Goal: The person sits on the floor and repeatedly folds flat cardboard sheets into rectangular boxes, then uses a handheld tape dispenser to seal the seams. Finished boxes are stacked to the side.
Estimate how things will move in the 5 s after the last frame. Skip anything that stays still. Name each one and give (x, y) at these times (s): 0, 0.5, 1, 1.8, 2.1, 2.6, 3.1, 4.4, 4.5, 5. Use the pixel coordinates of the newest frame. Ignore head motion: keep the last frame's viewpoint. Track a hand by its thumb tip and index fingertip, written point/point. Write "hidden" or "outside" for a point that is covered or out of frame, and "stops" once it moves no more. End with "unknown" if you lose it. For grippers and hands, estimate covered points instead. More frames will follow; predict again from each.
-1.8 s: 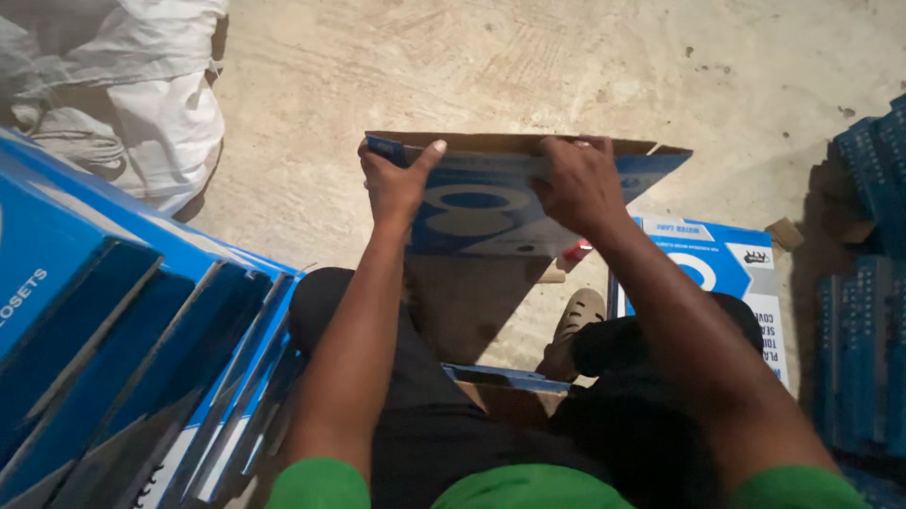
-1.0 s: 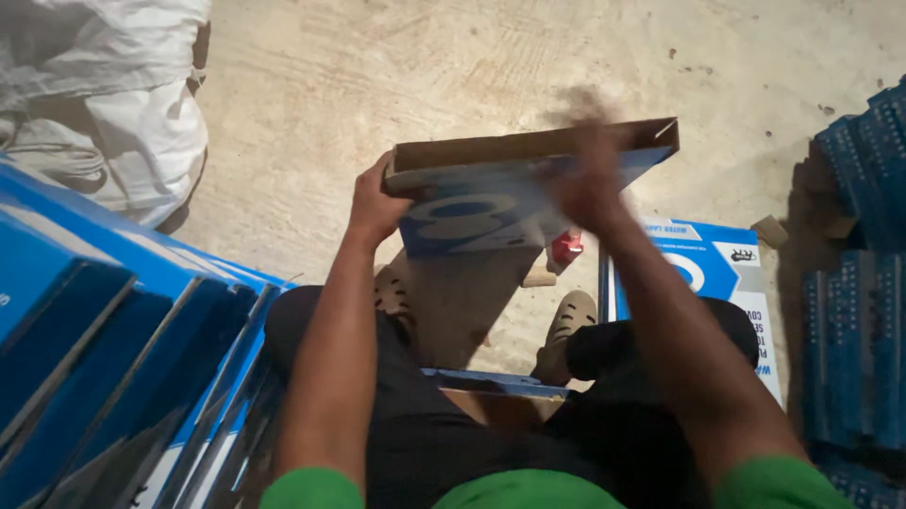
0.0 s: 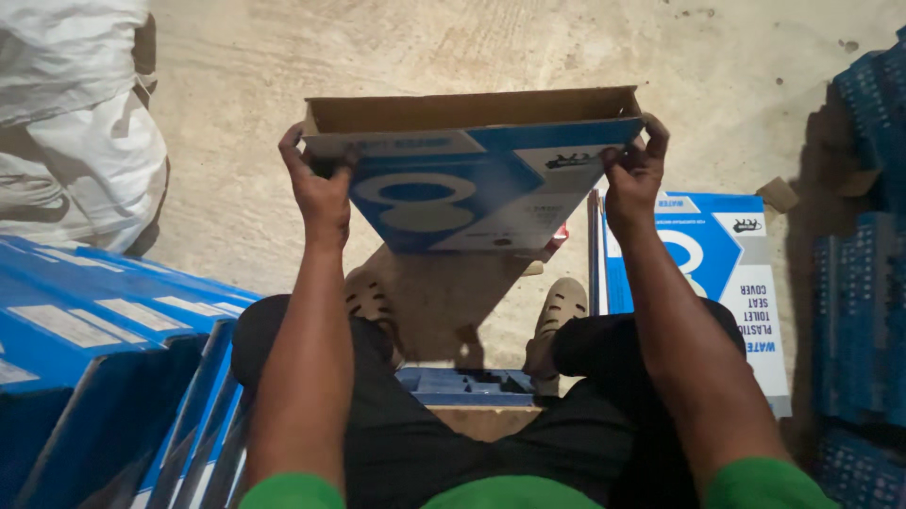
blue and white cardboard box: (474, 173) (480, 182) (484, 192) (486, 215) (484, 210) (475, 204) (479, 186) (484, 153) (486, 152) (493, 142)
left hand: (357, 158)/(309, 126) (361, 157)/(347, 133) (366, 164)/(315, 135) (418, 200)/(415, 148) (421, 195)/(430, 154) (467, 204)/(487, 153) (502, 188)/(520, 144) (493, 168)/(501, 124) (493, 167)/(500, 123) (490, 158)/(495, 119)
right hand: (603, 151)/(637, 120) (606, 137)/(606, 133) (603, 162)/(637, 133) (532, 178)/(518, 162) (512, 220)/(496, 158) (541, 202)/(540, 143) (631, 168)/(645, 155) (557, 229)/(565, 240) (556, 228)/(561, 240) (560, 251)/(567, 257)

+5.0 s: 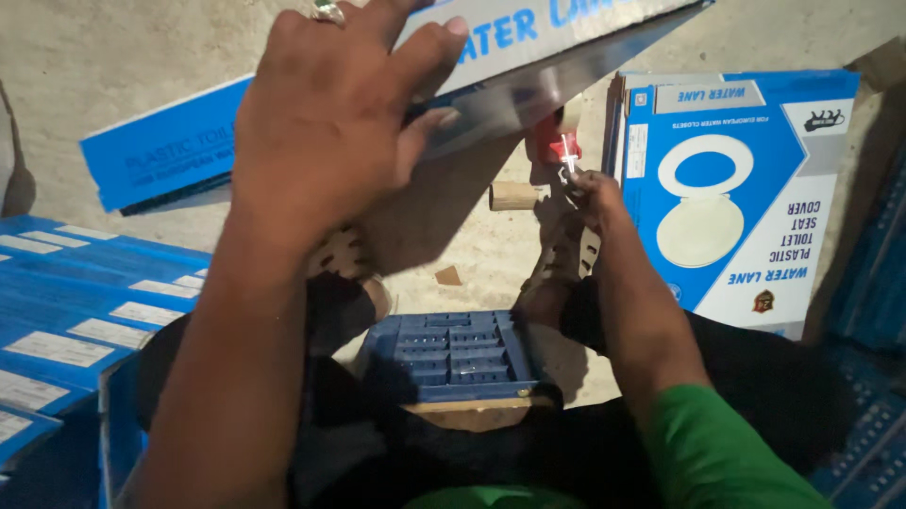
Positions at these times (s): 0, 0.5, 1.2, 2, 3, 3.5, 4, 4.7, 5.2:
blue and white cardboard box: (446, 92) (452, 95) (428, 78) (442, 105) (445, 112) (438, 109) (422, 90) (378, 79) (352, 98)
red tape dispenser: (558, 137) (558, 137) (558, 137) (558, 137) (558, 137) (558, 137) (558, 137) (552, 110) (550, 111)
left hand: (445, 119)/(445, 45) (435, 120)/(435, 59) (447, 106)/(461, 27) (474, 114)/(496, 42) (470, 128)/(495, 61) (482, 127)/(493, 51) (345, 133)/(364, 12) (266, 168)/(270, 39) (267, 179)/(265, 44)
right hand: (565, 163)/(574, 170) (577, 165)/(581, 170) (552, 168)/(551, 176) (663, 29)/(655, 56) (638, 43)/outside (601, 68)/outside (595, 34)/outside (549, 156)/(587, 130) (550, 134)/(554, 141)

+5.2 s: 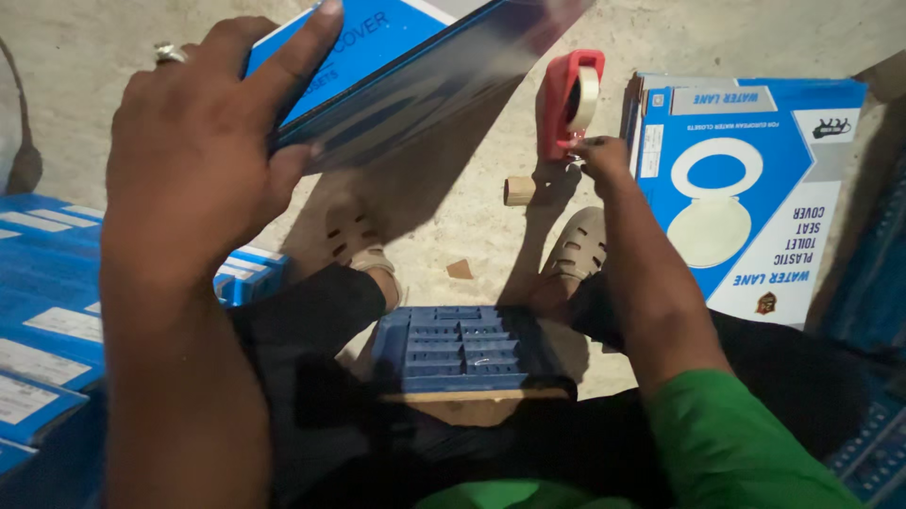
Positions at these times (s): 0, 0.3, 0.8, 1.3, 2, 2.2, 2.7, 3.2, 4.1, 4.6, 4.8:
blue and white cardboard box: (403, 78) (411, 81) (404, 87) (399, 96) (388, 105) (392, 89) (445, 68) (452, 59) (455, 44) (460, 67) (431, 75)
left hand: (312, 156)/(329, 18) (309, 149)/(331, 16) (311, 149)/(330, 26) (307, 143)/(309, 45) (271, 153)/(234, 73) (310, 147)/(257, 74) (341, 140)/(326, 76) (357, 138)/(353, 79) (393, 135)/(322, 78) (382, 135)/(333, 95) (370, 135)/(318, 91)
right hand: (566, 129)/(568, 136) (574, 128)/(584, 139) (573, 132)/(575, 146) (573, 165)/(581, 170) (569, 164)/(565, 171) (554, 180)/(553, 183) (444, 127)/(444, 129) (404, 77)/(412, 91) (388, 91)/(385, 12) (381, 45)/outside outside

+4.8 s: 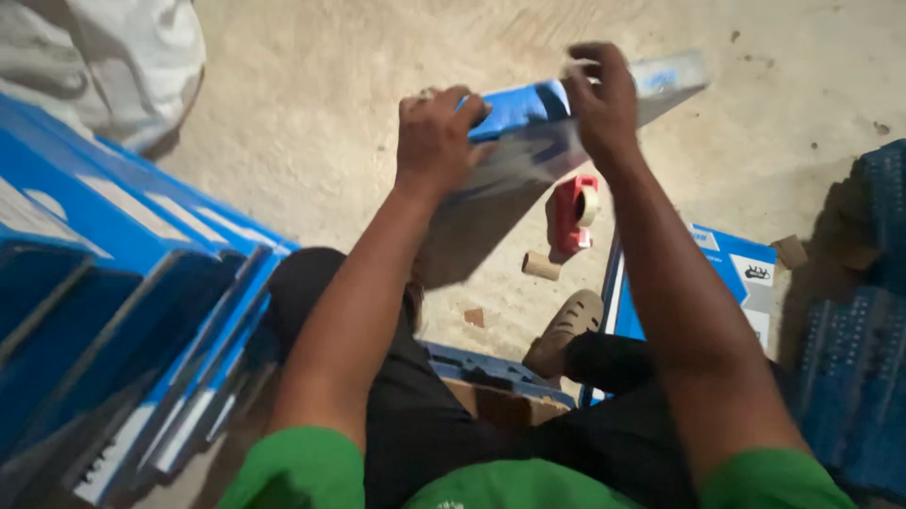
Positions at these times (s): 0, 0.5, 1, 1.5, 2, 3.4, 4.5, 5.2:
blue and white cardboard box: (538, 127) (551, 129) outside outside outside stops
blue and white cardboard box: (697, 304) (697, 304) (697, 304) (697, 304) (697, 304) (785, 342) (473, 182) (504, 154)
left hand: (493, 149)/(484, 111) (560, 131)/(543, 77) (271, 75)/(181, 38) outside (249, 293)/(241, 295) (321, 246)/(298, 256) (434, 176)/(399, 131) (553, 126)/(552, 107)
right hand: (566, 77)/(575, 65) (636, 266)/(641, 257) (619, 250)/(622, 240) (592, 240)/(596, 222) (753, 274)/(756, 278) (769, 439)/(761, 434) (562, 343)/(563, 264) (657, 168)/(664, 161)

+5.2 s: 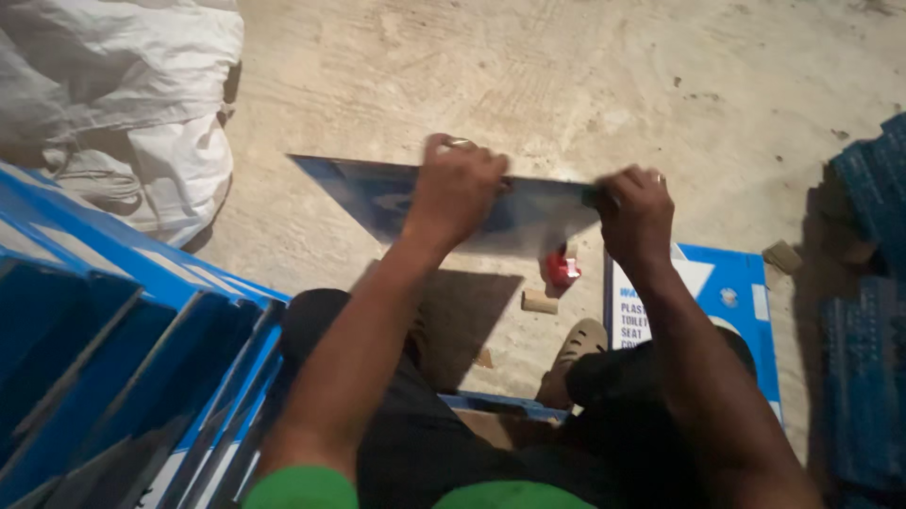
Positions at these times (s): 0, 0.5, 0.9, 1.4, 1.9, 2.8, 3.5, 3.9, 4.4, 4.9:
blue and white cardboard box: (460, 202) (483, 228) (495, 232) (501, 218) (506, 218) (504, 229) (506, 220) (508, 221) (507, 227) (510, 229)
left hand: (495, 174)/(492, 159) (414, 173)/(359, 170) (420, 179)/(361, 174) (427, 175)/(371, 172) (424, 196)/(373, 168) (403, 210)/(393, 181) (406, 196)/(377, 157) (421, 196)/(409, 174) (418, 179)/(373, 160) (453, 182)/(468, 179)
right hand: (597, 195)/(600, 188) (588, 223)/(598, 223) (576, 205)/(578, 208) (541, 207)/(547, 193) (484, 201)/(470, 187) (641, 227)/(651, 180) (619, 220)/(655, 194) (622, 209)/(634, 187) (614, 200)/(653, 188) (600, 193)/(589, 185)

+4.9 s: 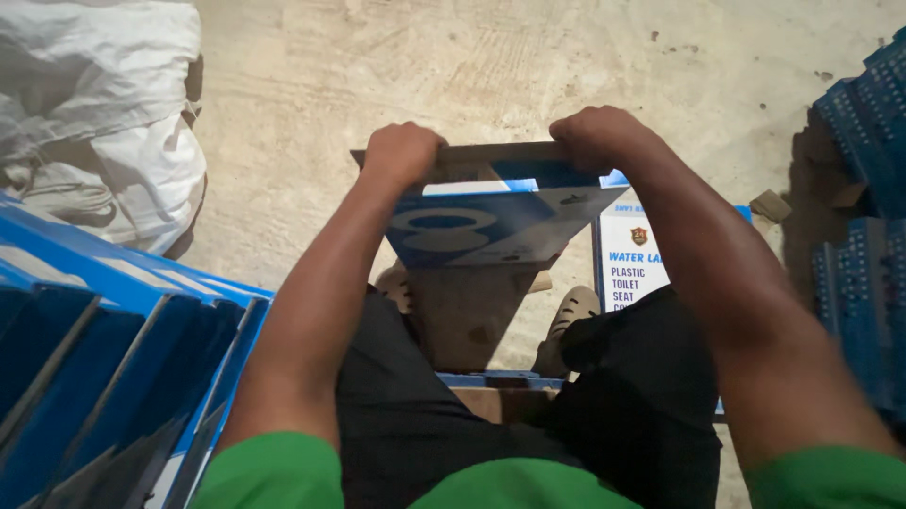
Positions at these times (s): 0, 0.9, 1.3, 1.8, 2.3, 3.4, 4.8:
blue and white cardboard box: (493, 202) (490, 214) (491, 208) (488, 200) (481, 205) (486, 204) (483, 180)
left hand: (427, 159)/(443, 155) (460, 202)/(475, 159) (503, 214)/(523, 158) (527, 206)/(536, 147) (558, 207)/(574, 161) (540, 192)/(570, 169) (543, 186)/(570, 153)
right hand: (579, 155)/(567, 148) (545, 200)/(533, 156) (574, 180)/(608, 132) (621, 162)/(611, 130) (595, 197)/(603, 134) (674, 197)/(653, 168) (553, 238)/(562, 232)

